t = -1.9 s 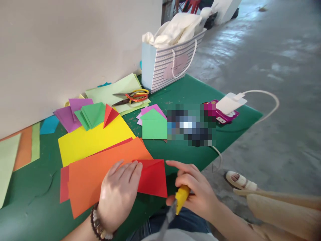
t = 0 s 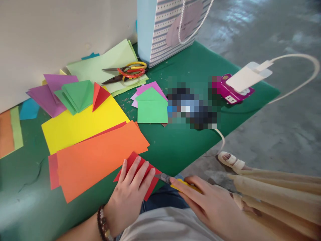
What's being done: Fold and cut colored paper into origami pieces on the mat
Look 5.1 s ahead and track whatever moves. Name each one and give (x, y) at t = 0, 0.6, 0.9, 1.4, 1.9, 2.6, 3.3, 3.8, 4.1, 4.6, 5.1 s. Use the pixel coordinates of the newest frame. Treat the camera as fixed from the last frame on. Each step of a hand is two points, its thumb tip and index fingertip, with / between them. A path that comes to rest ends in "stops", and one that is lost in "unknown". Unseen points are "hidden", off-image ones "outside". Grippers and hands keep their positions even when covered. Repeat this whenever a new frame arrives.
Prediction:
yellow utility knife: (178, 183) (178, 184) (179, 182) (185, 194) (180, 190) (181, 189) (178, 195) (181, 196) (175, 191) (185, 197) (183, 196)
red paper sheet: (139, 175) (138, 176) (139, 175) (144, 183) (143, 183) (147, 185) (152, 189) (152, 189) (152, 189) (155, 191) (155, 197)
left hand: (140, 187)/(155, 171) (141, 187)/(155, 170) (142, 188)/(155, 171) (141, 193)/(154, 177) (144, 196)/(153, 178) (144, 196)/(154, 179) (147, 198)/(152, 176) (148, 199)/(152, 175) (148, 199)/(152, 175) (153, 207)/(153, 178) (148, 200)/(159, 183)
right hand: (187, 192)/(172, 180) (186, 192)/(172, 181) (189, 191)/(173, 180) (195, 200)/(178, 189) (190, 197)/(175, 187) (190, 197)/(176, 188) (189, 200)/(175, 190) (192, 201)/(177, 190) (184, 197)/(171, 187) (195, 201)/(180, 190) (194, 202)/(179, 192)

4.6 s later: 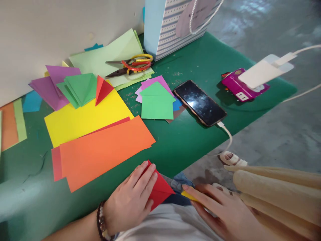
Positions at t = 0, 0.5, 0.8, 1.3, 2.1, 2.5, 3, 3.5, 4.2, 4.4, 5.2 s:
yellow utility knife: (188, 194) (185, 193) (178, 186) (181, 187) (176, 185) (180, 187) (176, 187) (178, 186) (179, 185) (179, 185) (155, 123)
red paper sheet: (157, 187) (156, 192) (156, 193) (156, 192) (159, 199) (159, 199) (160, 198) (161, 199) (161, 198) (161, 199) (134, 172)
left hand: (155, 202)/(156, 174) (149, 195)/(161, 179) (149, 195)/(160, 178) (148, 195)/(159, 178) (146, 191)/(158, 177) (147, 192)/(158, 177) (147, 194)/(156, 177) (147, 193)/(156, 177) (147, 194)/(156, 177) (147, 194)/(156, 176) (119, 179)/(133, 168)
right hand: (198, 198)/(183, 187) (196, 199)/(182, 189) (187, 193)/(173, 183) (192, 194)/(178, 183) (185, 192)/(171, 181) (190, 193)/(176, 181) (187, 193)/(173, 181) (188, 192)/(174, 181) (190, 191)/(175, 179) (190, 191)/(176, 181) (157, 134)/(151, 123)

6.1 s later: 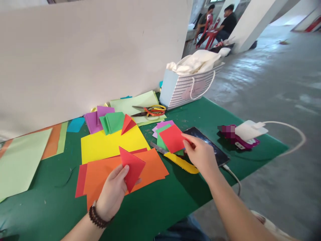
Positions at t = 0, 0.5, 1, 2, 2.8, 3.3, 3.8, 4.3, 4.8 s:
red paper sheet: (132, 167) (141, 157) (144, 153) (138, 146) (146, 134) (136, 144) (143, 153) (155, 147) (150, 142)
creased red paper square: (127, 123) (127, 123) (127, 123) (127, 123) (127, 123) (127, 123) (127, 123) (127, 123) (135, 133)
left hand: (132, 166)/(136, 165) (144, 154)/(143, 147) (136, 151)/(139, 151) (126, 140)/(126, 139) (137, 149)/(136, 144) (141, 150)/(140, 143) (143, 154)/(146, 149) (128, 133)/(128, 129) (136, 148)/(137, 140)
right hand: (187, 141)/(184, 135) (148, 156)/(150, 164) (158, 142)/(159, 146) (153, 145)/(155, 144) (164, 138)/(165, 136) (153, 148)/(150, 145) (151, 149)/(150, 145) (158, 145)/(156, 138) (156, 143)/(156, 137)

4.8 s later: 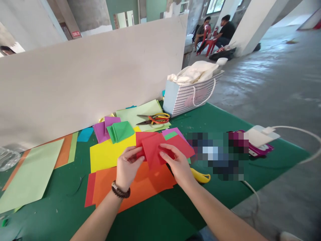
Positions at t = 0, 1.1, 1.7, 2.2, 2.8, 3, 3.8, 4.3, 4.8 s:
red paper sheet: (156, 150) (161, 152) (154, 156) (153, 156) (153, 153) (151, 154) (149, 152) (149, 153) (166, 141)
creased red paper square: (141, 141) (147, 152) (139, 152) (136, 158) (136, 154) (142, 145) (148, 137) (149, 137) (137, 150)
left hand: (143, 156)/(143, 148) (155, 166)/(140, 148) (153, 161)/(151, 157) (153, 160)/(151, 155) (150, 157)/(148, 153) (151, 158)/(149, 154) (145, 155)/(146, 153) (146, 156)/(148, 153) (137, 152)/(135, 152)
right hand: (162, 151)/(161, 145) (164, 150)/(162, 144) (161, 153)/(161, 140) (162, 152)/(161, 141) (164, 151)/(162, 142) (163, 152)/(161, 142) (162, 152)/(159, 146) (163, 153)/(159, 146) (184, 156)/(182, 140)

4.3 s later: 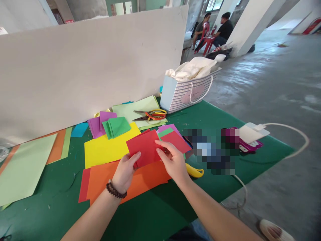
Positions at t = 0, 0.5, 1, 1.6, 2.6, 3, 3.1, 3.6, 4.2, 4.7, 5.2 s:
red paper sheet: (144, 149) (162, 136) (173, 193) (173, 193) (162, 187) (170, 170) (171, 168) (159, 179) (159, 183) (166, 200) (166, 214)
creased red paper square: (144, 133) (132, 146) (137, 148) stops
left hand: (142, 151)/(143, 149) (132, 148)/(131, 148) (141, 181)/(141, 166) (151, 202)/(162, 196) (157, 187)/(159, 175) (151, 180)/(151, 168) (155, 183)/(153, 171) (154, 179)/(152, 187) (154, 168)/(158, 169) (157, 180)/(163, 176) (164, 197)/(163, 181)
right hand: (158, 149)/(155, 142) (179, 152)/(178, 135) (188, 193)/(180, 189) (186, 196)/(183, 189) (167, 181)/(165, 174) (175, 172)/(175, 175) (176, 170)/(178, 175) (165, 179)/(168, 184) (170, 194)/(165, 189) (187, 197)/(174, 192) (186, 226)/(178, 226)

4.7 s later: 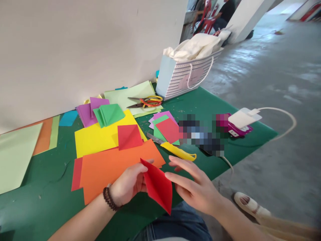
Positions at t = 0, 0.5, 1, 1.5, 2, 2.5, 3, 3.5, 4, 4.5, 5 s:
red paper sheet: (159, 185) (159, 197) (156, 185) (157, 179) (154, 181) (156, 181) stops
left hand: (150, 167)/(156, 163) (156, 182)/(156, 167) (146, 199)/(151, 198) (145, 200)/(159, 188) (149, 201)/(158, 189) (149, 197)/(157, 187) (150, 197)/(157, 191) (149, 196)/(155, 191) (149, 191)/(154, 178) (150, 192)/(153, 180) (146, 187)/(154, 180)
right hand: (179, 181)/(167, 177) (177, 207)/(169, 207) (167, 188)/(165, 185) (163, 174)/(160, 174) (164, 178)/(160, 174) (162, 176)/(158, 173) (162, 175)/(157, 173) (163, 175)/(158, 174) (162, 176)/(158, 174) (158, 191)/(156, 192) (148, 197)/(148, 199)

